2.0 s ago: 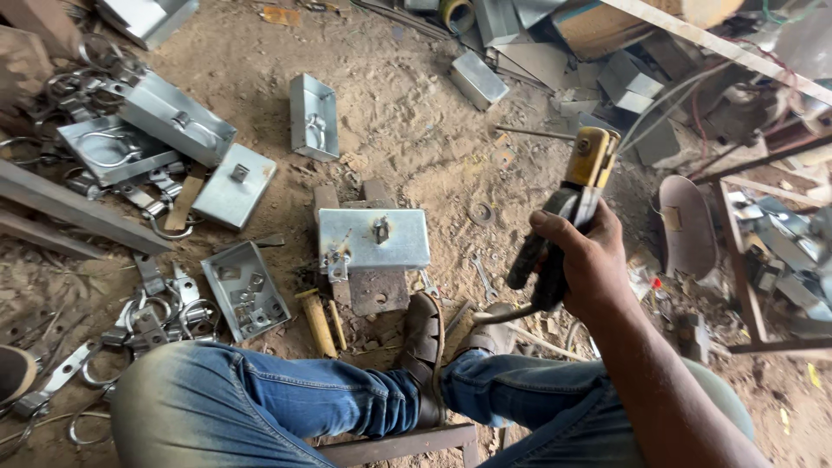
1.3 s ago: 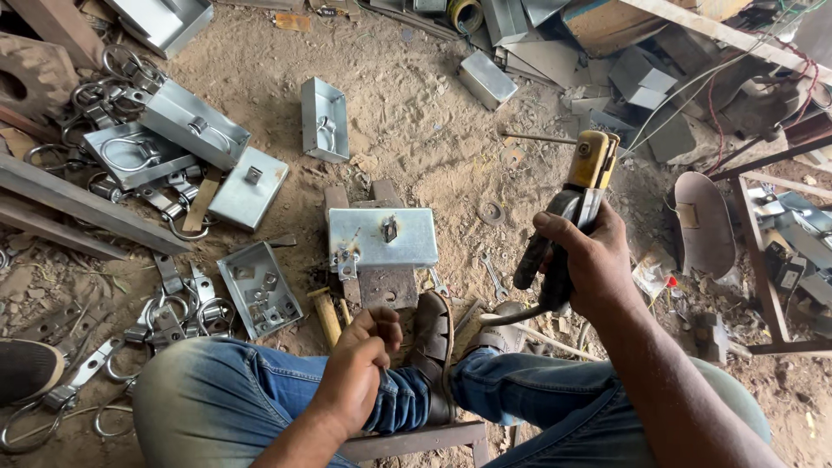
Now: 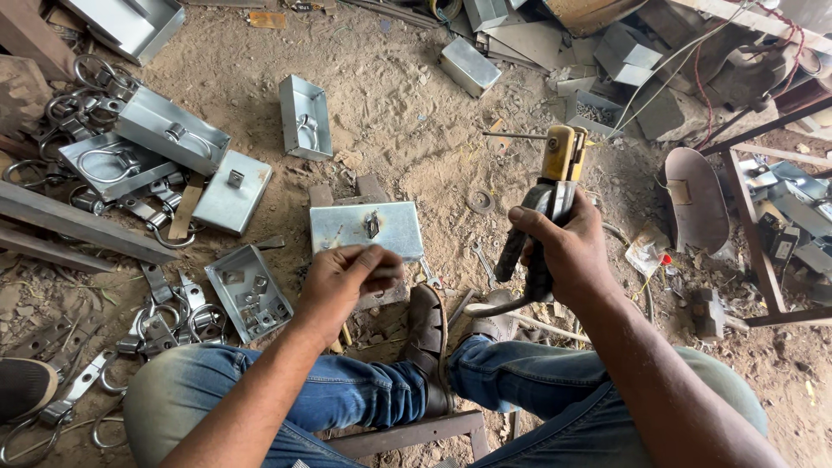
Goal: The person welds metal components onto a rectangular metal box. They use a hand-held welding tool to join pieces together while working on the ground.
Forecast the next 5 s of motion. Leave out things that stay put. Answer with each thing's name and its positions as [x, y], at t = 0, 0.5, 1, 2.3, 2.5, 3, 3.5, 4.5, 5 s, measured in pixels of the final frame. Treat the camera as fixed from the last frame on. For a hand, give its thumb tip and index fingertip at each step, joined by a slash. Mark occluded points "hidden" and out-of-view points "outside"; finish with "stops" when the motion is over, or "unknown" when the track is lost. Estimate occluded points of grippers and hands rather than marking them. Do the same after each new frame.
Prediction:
yellow and black welding electrode holder: [551, 199] [538, 199] [508, 229] [460, 255] stops
small metal bracket: [392, 214] [397, 182] [398, 188] [395, 203] stops
left hand: [380, 255]/[390, 258] [397, 185]/[398, 172] [397, 192]/[400, 181] [389, 194]/[391, 187] [389, 195]/[390, 187] [389, 197]/[389, 185] [388, 194]/[387, 186] [388, 192]/[388, 185] [388, 187]/[388, 183]
right hand: [514, 216]/[535, 202] [502, 212]/[524, 198] [473, 241]/[493, 236] [433, 275]/[454, 264] [433, 275]/[453, 262] stops

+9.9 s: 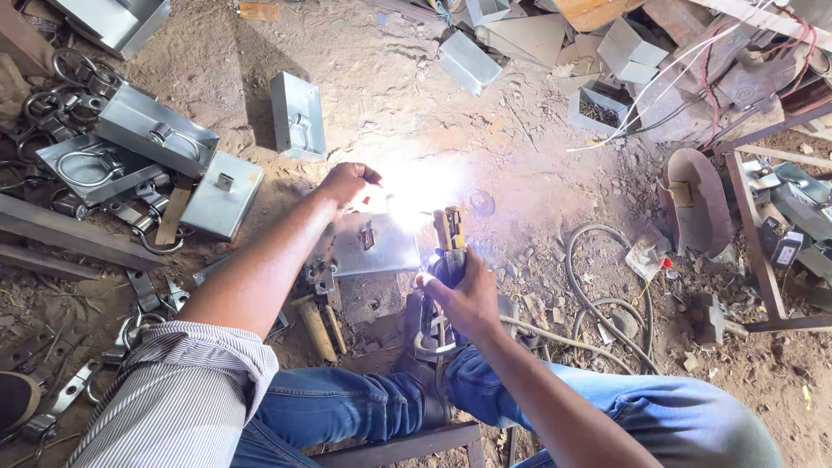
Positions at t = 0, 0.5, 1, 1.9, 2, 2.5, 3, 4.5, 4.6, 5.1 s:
yellow and black welding electrode holder: [449, 257] [462, 251] [459, 253] [426, 277] stops
left hand: [379, 190]/[380, 184] [381, 194]/[380, 188] [388, 201]/[390, 195] [394, 321]/[406, 321] [428, 386]/[439, 376] [434, 407]/[433, 397] stops
right hand: [420, 280]/[443, 271] [432, 268]/[454, 261] [430, 272]/[454, 257] [412, 302]/[430, 273] stops

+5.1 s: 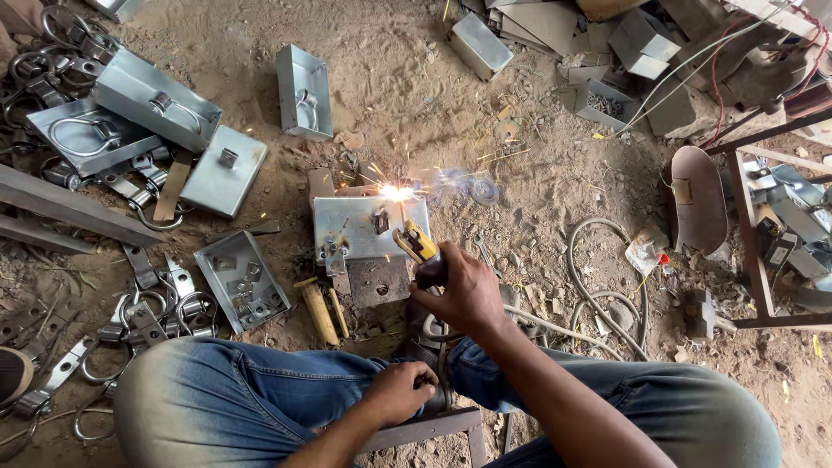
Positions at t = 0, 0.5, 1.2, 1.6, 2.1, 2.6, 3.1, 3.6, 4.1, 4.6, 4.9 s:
yellow and black welding electrode holder: [428, 265] [442, 257] [453, 266] [459, 259] [459, 257] [456, 260] [454, 263] [452, 264] [458, 264] [452, 269] [452, 268]
left hand: [433, 391]/[432, 383] [431, 391]/[431, 382] [431, 388]/[431, 379] [460, 382]/[436, 336] [435, 368]/[428, 331] [433, 374]/[423, 318] [437, 379]/[402, 325] [435, 377]/[394, 328] stops
right hand: [414, 289]/[436, 261] [418, 277]/[440, 257] [427, 286]/[452, 270] [434, 279]/[456, 263] [442, 277]/[460, 262] [436, 281]/[457, 266] [435, 284]/[456, 267] [429, 287]/[453, 269] stops

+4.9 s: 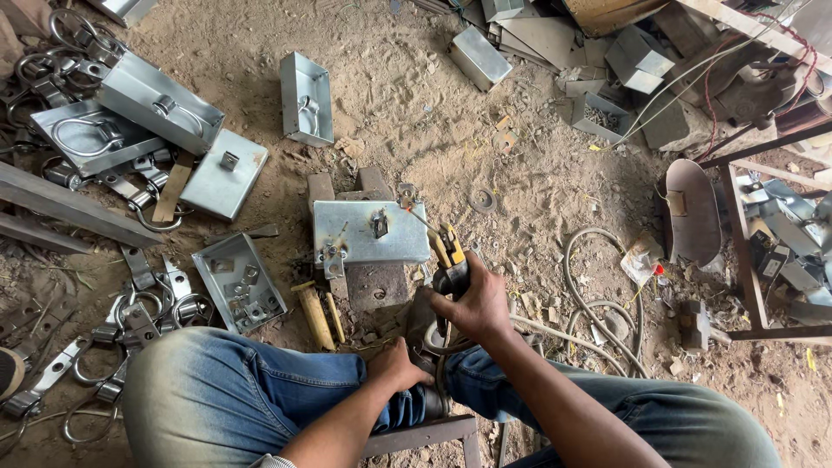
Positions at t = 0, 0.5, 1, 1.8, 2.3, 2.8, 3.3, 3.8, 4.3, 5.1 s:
yellow and black welding electrode holder: [451, 272] [452, 268] [451, 268] [469, 257] [466, 261] [462, 262] [461, 263] [482, 258] [495, 251] hidden
left hand: [431, 383]/[396, 335] [430, 382]/[396, 341] [430, 379]/[398, 338] [430, 381]/[394, 330] [429, 381]/[397, 331] [431, 381]/[402, 325] [431, 383]/[411, 320] [423, 374]/[405, 322] [411, 365]/[387, 341] [412, 375]/[402, 355]
right hand: [428, 293]/[451, 273] [427, 293]/[449, 276] [428, 290]/[451, 275] [441, 275]/[463, 254] [437, 279]/[461, 260] [435, 282]/[460, 266] [436, 285]/[459, 268] [455, 272]/[480, 266] [465, 265]/[491, 255] unknown

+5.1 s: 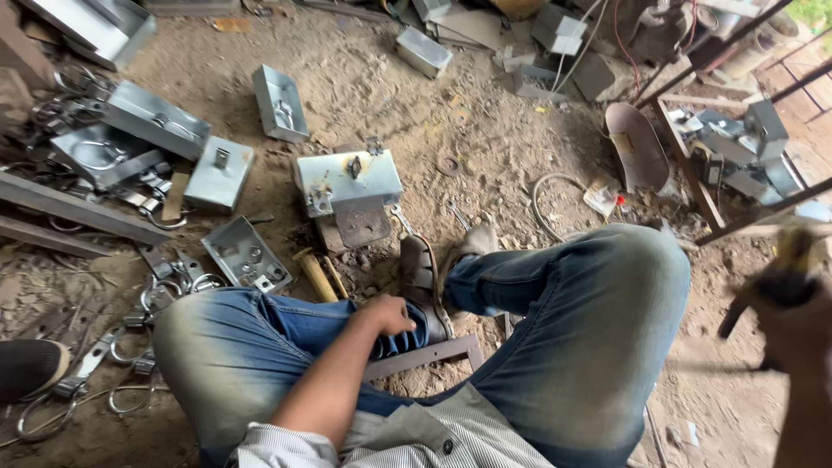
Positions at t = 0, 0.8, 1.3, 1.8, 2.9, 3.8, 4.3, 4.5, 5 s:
left hand: [415, 329]/[405, 316] [427, 390]/[399, 385] [420, 373]/[399, 376] [420, 371]/[402, 371] [412, 364]/[398, 360] [297, 219]/[299, 238] [269, 215]/[274, 217] [267, 216]/[276, 215] [265, 215]/[291, 214]

